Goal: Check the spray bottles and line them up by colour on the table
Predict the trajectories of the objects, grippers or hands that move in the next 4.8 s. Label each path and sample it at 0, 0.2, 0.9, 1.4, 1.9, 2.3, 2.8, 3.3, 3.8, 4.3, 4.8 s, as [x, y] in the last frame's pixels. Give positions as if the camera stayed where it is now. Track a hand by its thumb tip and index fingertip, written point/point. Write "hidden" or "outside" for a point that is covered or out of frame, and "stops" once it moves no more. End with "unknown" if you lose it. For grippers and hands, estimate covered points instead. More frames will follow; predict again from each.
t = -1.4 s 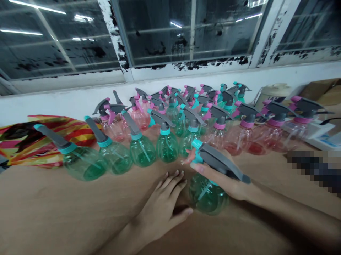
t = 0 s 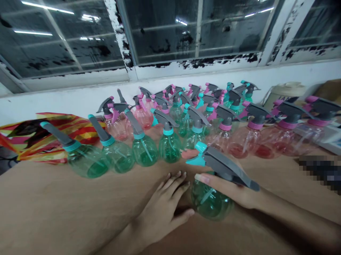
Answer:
green spray bottle with grey trigger head: [214, 186] [214, 186] [215, 185] [216, 185] [217, 186] [218, 187] [217, 187] [215, 187] [217, 189] [213, 198] [169, 212]
left hand: [193, 213]/[191, 184] [193, 212]/[191, 184] [193, 212]/[192, 185] [193, 212]/[190, 185] [192, 211]/[190, 184] [192, 212]/[191, 184] [192, 212]/[190, 184] [192, 212]/[190, 184] [192, 211]/[190, 184] [196, 218]/[187, 174] [186, 240]/[168, 189]
right hand: [196, 178]/[186, 156] [196, 173]/[187, 162] [197, 173]/[190, 169] [200, 174]/[185, 162] unknown

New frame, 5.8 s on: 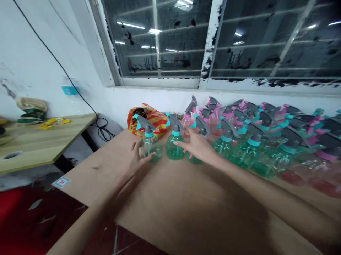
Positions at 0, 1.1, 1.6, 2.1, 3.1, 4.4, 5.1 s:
green spray bottle with grey trigger head: [150, 142] [156, 133] stops
green spray bottle with grey trigger head: [175, 141] [187, 165] [245, 204] [320, 218] [319, 199] hidden [318, 198]
left hand: [154, 153]/[146, 140] [155, 166]/[146, 150] [259, 245]/[234, 191] outside/[289, 197] [281, 234]/[265, 182] [288, 236]/[262, 187] [287, 233]/[260, 187]
right hand: [175, 143]/[183, 126] [183, 156]/[187, 160] [262, 214]/[259, 197] [327, 197]/[313, 181] [314, 178]/[303, 181] unknown

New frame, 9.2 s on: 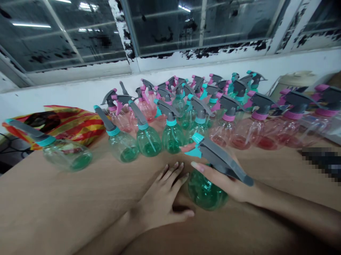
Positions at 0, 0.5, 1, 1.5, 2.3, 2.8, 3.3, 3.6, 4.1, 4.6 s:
green spray bottle with grey trigger head: [210, 178] [211, 181] [209, 179] [200, 182] [82, 211] [85, 164] [88, 155] [87, 149] stops
green spray bottle with grey trigger head: [120, 140] [120, 140] [120, 140] [120, 140] [120, 140] [120, 140] [120, 140] [121, 147] [123, 181] [179, 198]
left hand: [193, 216]/[189, 175] [193, 217]/[189, 175] [194, 216]/[189, 174] [199, 219]/[188, 168] [95, 218]/[87, 192] [88, 176]/[77, 161] [93, 163]/[80, 150] [88, 165]/[70, 150] [127, 212]/[115, 173] [189, 236]/[174, 181]
right hand: [195, 166]/[188, 154] [193, 165]/[192, 164] [193, 167]/[194, 153] [187, 171]/[183, 152] [25, 238]/[42, 181] [114, 166]/[122, 150] [105, 148]/[121, 139] [110, 147]/[121, 142] [109, 192]/[128, 168] [169, 216]/[172, 174]

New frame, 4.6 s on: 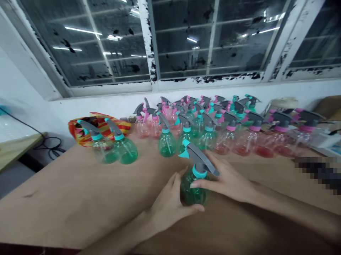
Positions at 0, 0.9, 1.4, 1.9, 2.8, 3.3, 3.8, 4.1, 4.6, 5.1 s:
green spray bottle with grey trigger head: [196, 180] [227, 168] [224, 163] [224, 163] [225, 163] stops
left hand: [203, 208]/[190, 170] [209, 195]/[205, 166] [208, 190]/[206, 169] [207, 188]/[204, 169] stops
right hand: [192, 183]/[192, 160] [221, 155]/[216, 157] [218, 154]/[204, 146] [215, 152]/[204, 147] [214, 149]/[210, 148] [213, 149]/[209, 146] [213, 148]/[211, 148] [215, 146]/[215, 150] [215, 148]/[207, 141] [215, 147]/[209, 147]

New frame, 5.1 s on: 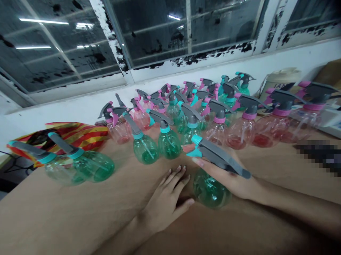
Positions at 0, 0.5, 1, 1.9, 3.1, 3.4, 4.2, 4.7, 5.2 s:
green spray bottle with grey trigger head: [213, 177] [214, 178] [214, 178] [214, 178] [214, 178] [213, 178] [213, 178] [202, 181] [195, 184]
right hand: [195, 160]/[189, 159] [194, 161]/[189, 158] [195, 163]/[192, 161] [196, 162]/[187, 155] [195, 163]/[186, 155] [194, 162]/[187, 157] [192, 167]/[185, 153] unknown

